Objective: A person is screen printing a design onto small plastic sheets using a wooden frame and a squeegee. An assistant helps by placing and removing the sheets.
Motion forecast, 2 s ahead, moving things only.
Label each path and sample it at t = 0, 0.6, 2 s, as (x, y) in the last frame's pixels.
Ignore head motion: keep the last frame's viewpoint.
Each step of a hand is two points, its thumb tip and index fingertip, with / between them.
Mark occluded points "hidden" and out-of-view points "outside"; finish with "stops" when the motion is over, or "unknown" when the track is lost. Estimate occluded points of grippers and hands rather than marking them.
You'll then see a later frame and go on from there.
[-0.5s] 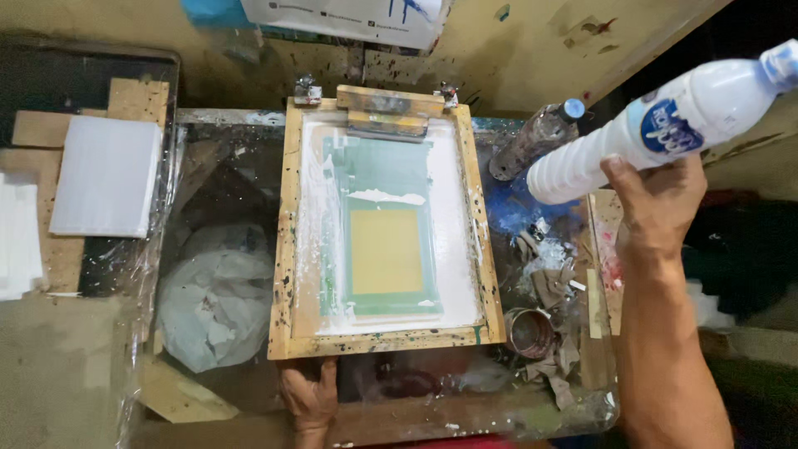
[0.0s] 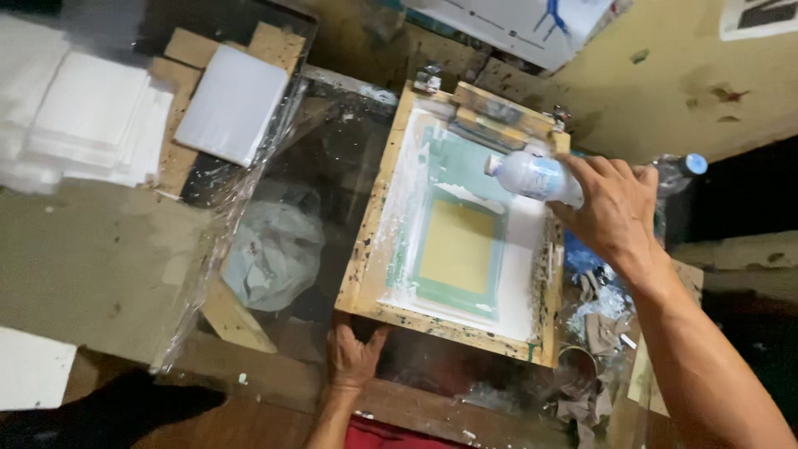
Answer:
plastic bottle of white ink with blue label: (559, 182) (547, 160) (550, 147)
left hand: (387, 339)/(356, 350) (395, 336)/(361, 332) (390, 337)/(357, 321)
right hand: (557, 215)/(564, 164) (543, 160)/(539, 157) (546, 155)/(552, 162)

